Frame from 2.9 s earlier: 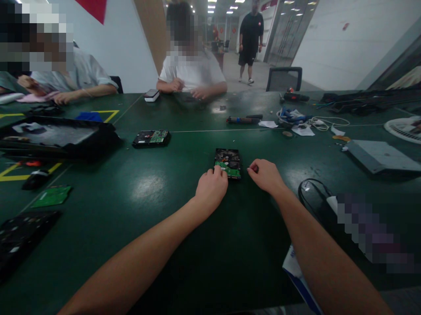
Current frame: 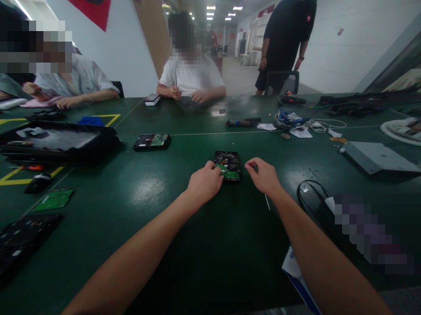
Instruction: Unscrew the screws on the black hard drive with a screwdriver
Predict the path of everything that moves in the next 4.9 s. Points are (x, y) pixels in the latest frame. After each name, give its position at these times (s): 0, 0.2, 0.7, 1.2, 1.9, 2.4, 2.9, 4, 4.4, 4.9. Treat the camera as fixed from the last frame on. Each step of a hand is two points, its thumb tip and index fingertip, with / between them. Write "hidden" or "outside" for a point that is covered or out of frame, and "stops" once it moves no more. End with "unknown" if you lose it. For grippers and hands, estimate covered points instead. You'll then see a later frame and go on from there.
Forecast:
screwdriver with dark green and yellow handle: (259, 179) (259, 183) (256, 194) (255, 195) (254, 194) (256, 190) stops
left hand: (223, 175)/(219, 174) (212, 163)/(213, 165) (232, 176)/(229, 173) (232, 177)/(233, 176) (231, 177)/(232, 175) (216, 166)/(217, 166) (213, 164)/(213, 165) (219, 172)/(220, 174) (219, 171)/(219, 173) (223, 178)/(218, 179)
right hand: (248, 165)/(246, 166) (245, 167)/(244, 167) (234, 172)/(236, 173) (232, 172)/(236, 177) (232, 172)/(234, 176) (238, 166)/(238, 165) (232, 174)/(235, 165) (231, 178)/(236, 168) stops

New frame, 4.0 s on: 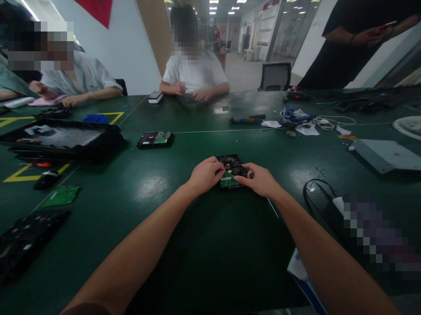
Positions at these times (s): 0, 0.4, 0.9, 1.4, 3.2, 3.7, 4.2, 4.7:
screwdriver with dark green and yellow handle: (261, 187) (261, 188) (261, 188) (261, 188) (204, 160) (209, 167) (209, 167) (205, 165)
left hand: (223, 170)/(224, 172) (223, 169)/(223, 171) (227, 176)/(222, 177) (229, 180)/(222, 178) (208, 152)/(201, 140) (212, 159)/(208, 149) (212, 159)/(208, 149) (211, 156)/(206, 148)
right hand: (235, 177)/(241, 166) (236, 176)/(241, 166) (237, 176)/(241, 166) (237, 176)/(241, 167) (251, 158)/(250, 164) unknown

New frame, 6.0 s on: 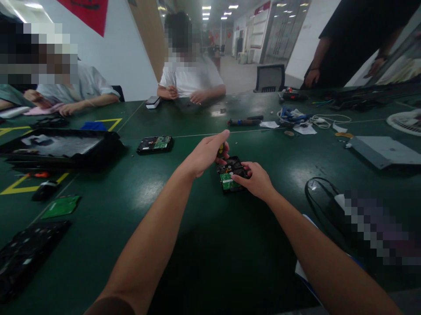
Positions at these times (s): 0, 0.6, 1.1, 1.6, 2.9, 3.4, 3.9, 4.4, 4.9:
left hand: (231, 125)/(229, 147) (228, 126)/(230, 144) (220, 119)/(224, 140) (222, 115)/(225, 137) (226, 125)/(226, 143) (227, 128)/(227, 144) (229, 133)/(229, 147) (233, 140)/(234, 148) (235, 141)/(233, 148)

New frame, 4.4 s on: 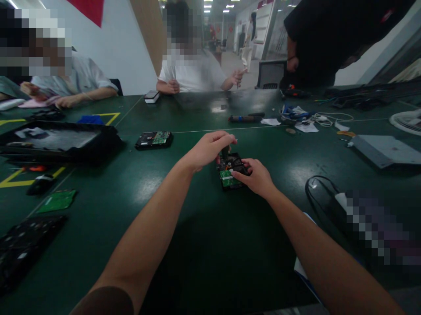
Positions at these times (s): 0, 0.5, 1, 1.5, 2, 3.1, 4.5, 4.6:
right hand: (234, 172)/(240, 162) (234, 172)/(240, 162) (233, 172)/(240, 162) (234, 172)/(241, 162) (250, 159)/(250, 155) (253, 163)/(251, 163) (234, 173)/(240, 163) (235, 173)/(240, 163)

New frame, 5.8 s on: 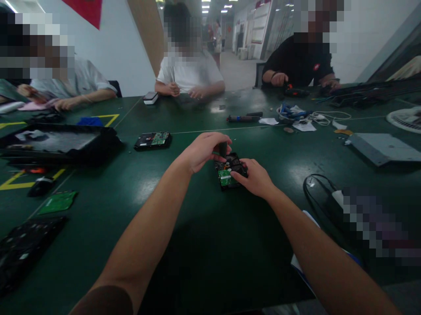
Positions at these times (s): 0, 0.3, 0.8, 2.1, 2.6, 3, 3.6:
right hand: (233, 172)/(238, 162) (233, 172)/(238, 161) (233, 172)/(238, 162) (233, 170)/(243, 170) (238, 163)/(242, 164) (238, 158)/(242, 164) (240, 155)/(242, 165)

